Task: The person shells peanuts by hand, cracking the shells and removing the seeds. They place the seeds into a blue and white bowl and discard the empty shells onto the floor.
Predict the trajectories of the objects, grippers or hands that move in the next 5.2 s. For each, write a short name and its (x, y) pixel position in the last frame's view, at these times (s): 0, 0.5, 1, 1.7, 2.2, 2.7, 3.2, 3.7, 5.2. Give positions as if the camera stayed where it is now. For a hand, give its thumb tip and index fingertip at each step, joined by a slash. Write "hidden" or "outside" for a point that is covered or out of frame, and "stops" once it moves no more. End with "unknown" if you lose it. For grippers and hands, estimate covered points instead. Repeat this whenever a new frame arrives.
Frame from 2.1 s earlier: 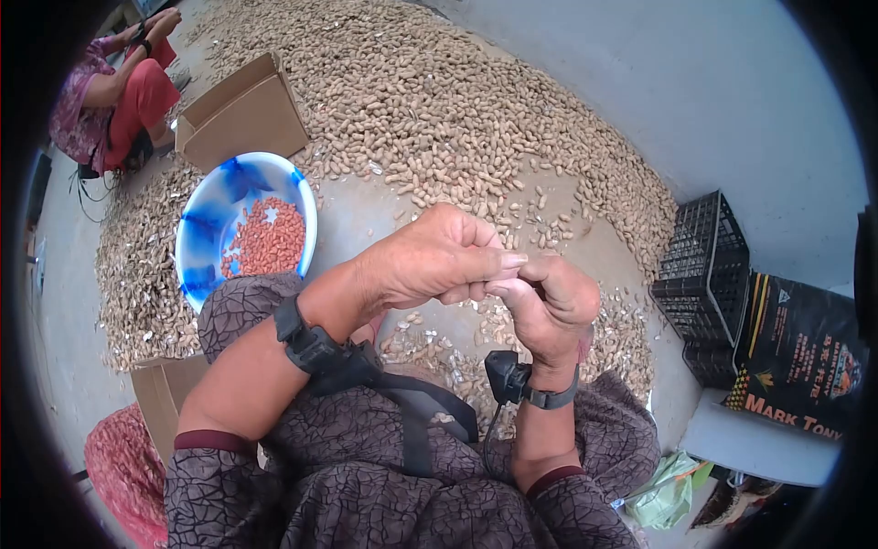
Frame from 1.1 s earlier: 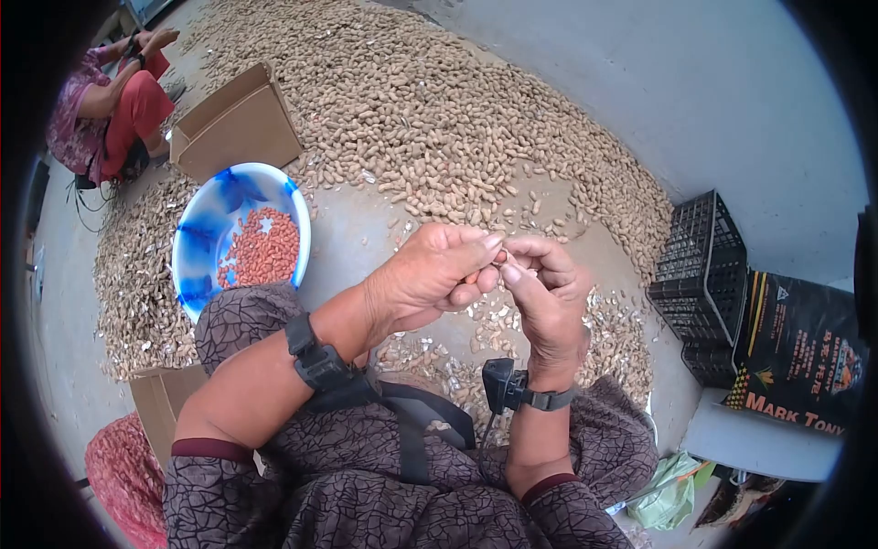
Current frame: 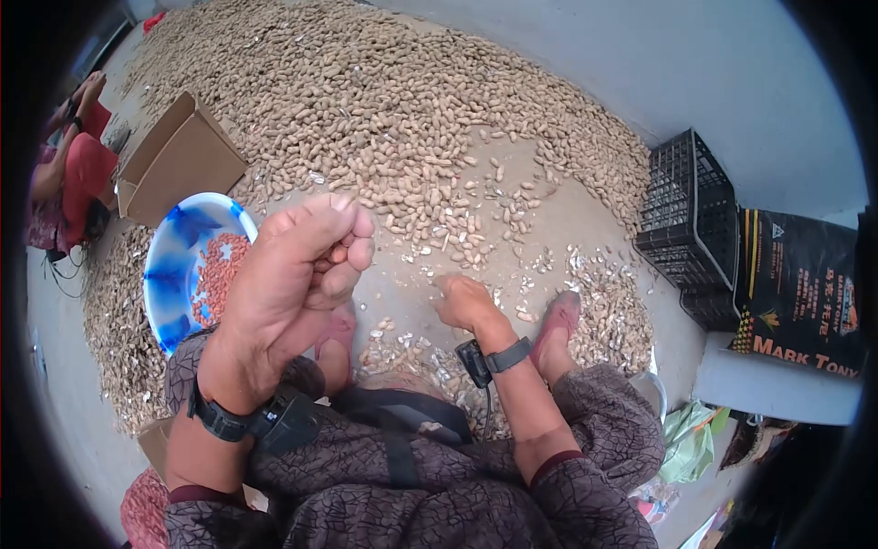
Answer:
handful of red peanut seeds: (338, 254) (302, 212) (282, 186) (348, 189) (371, 166) (347, 188) (332, 194) (333, 206) (384, 240)
bunch of unshelled peanuts: hidden (381, 124) (387, 157) (450, 233) (450, 233) (441, 250) (440, 258) stops
left hand: (346, 198)/(364, 227) (307, 160)/(325, 195) (288, 154)/(297, 188) (347, 155)/(350, 190) (366, 145)/(372, 179) (348, 156)/(348, 189) (331, 158)/(335, 189) (326, 162)/(338, 197) (392, 190)/(401, 224)
right hand: (436, 300)/(439, 290) (441, 231)/(454, 203) (397, 206)/(405, 174) (506, 214)/(516, 201) (508, 194)/(522, 185) (468, 251)/(475, 236) (433, 250)/(429, 247) (431, 252)/(427, 252) (454, 278)/(452, 270)

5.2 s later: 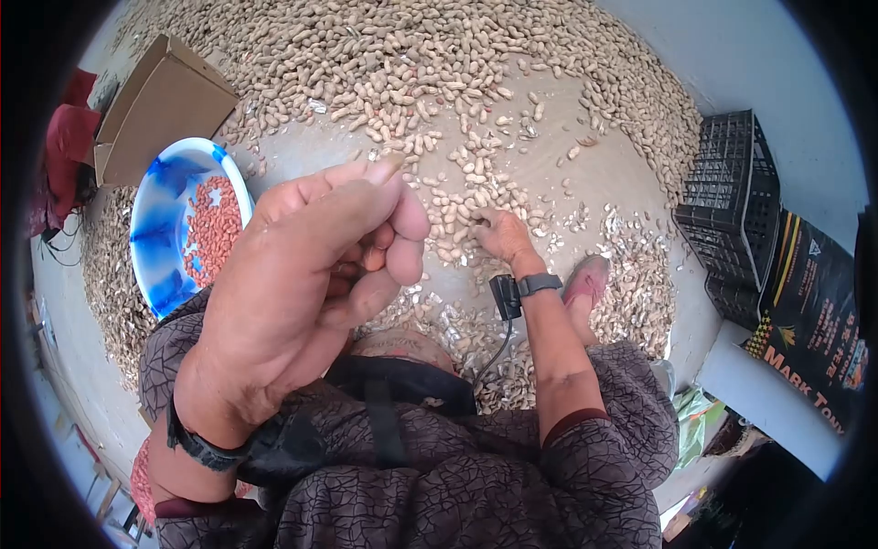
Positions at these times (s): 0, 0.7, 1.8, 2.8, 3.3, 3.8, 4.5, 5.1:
peanut pod: hidden hidden (444, 182) (525, 358) (654, 390) (691, 335) (715, 358) (710, 314)
left hand: (390, 164)/(407, 225) (401, 163)/(418, 217) (294, 221)/(315, 155) (529, 392)/(585, 300) (615, 457)/(719, 345) (671, 401)/(709, 341) (714, 396)/(740, 360) (694, 359)/(710, 312)
right hand: (475, 230)/(474, 219) (501, 228)/(505, 212) (465, 175)/(447, 185) (473, 464)/(482, 208) (637, 455)/(584, 297) (671, 344)/(636, 280) (681, 422)/(693, 256) (676, 341)/(673, 280)

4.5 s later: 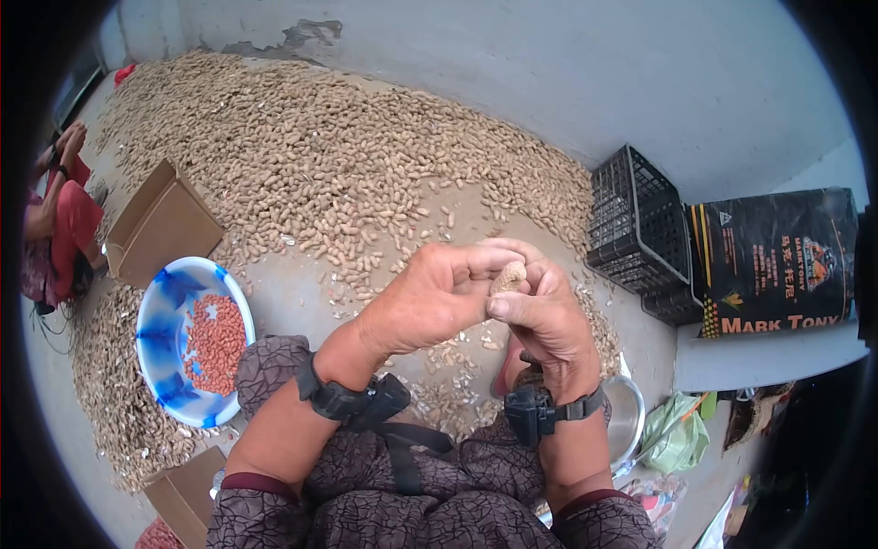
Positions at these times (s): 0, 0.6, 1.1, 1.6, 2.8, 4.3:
peanut pod: (509, 277) (502, 264) (503, 249) (482, 236) (476, 262) hidden
left hand: (516, 291)/(533, 275) (496, 281)/(514, 268) (498, 256)/(512, 239) (467, 237)/(490, 248) (448, 221)/(466, 270) (391, 236)/(400, 268)
right hand: (496, 304)/(485, 246) (482, 278)/(478, 259) (502, 259)/(498, 260) (489, 247)/(480, 253) (476, 261)/(471, 260) (459, 373)/(466, 365)

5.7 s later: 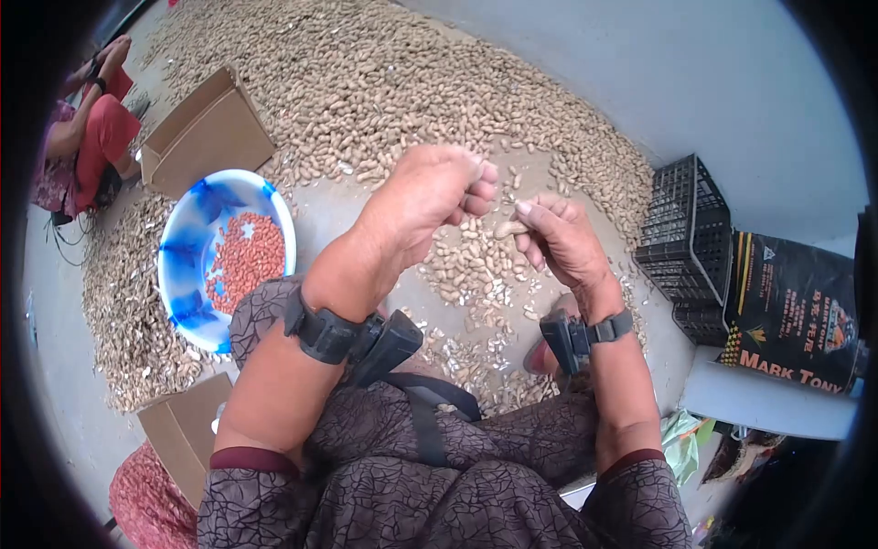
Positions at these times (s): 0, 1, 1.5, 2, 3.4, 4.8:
peanut pod: (510, 228) (596, 238) (613, 224) (595, 189) (592, 190) (602, 216)
left hand: (483, 163)/(495, 178) (592, 253)/(603, 243) (600, 250)/(623, 239) (586, 193)/(606, 202) (578, 168)/(585, 191) (593, 190)/(576, 219)
right hand: (518, 209)/(517, 224) (592, 245)/(577, 216) (606, 224)/(581, 208) (606, 194)/(578, 189) (595, 198)/(584, 200) (589, 217)/(587, 203)

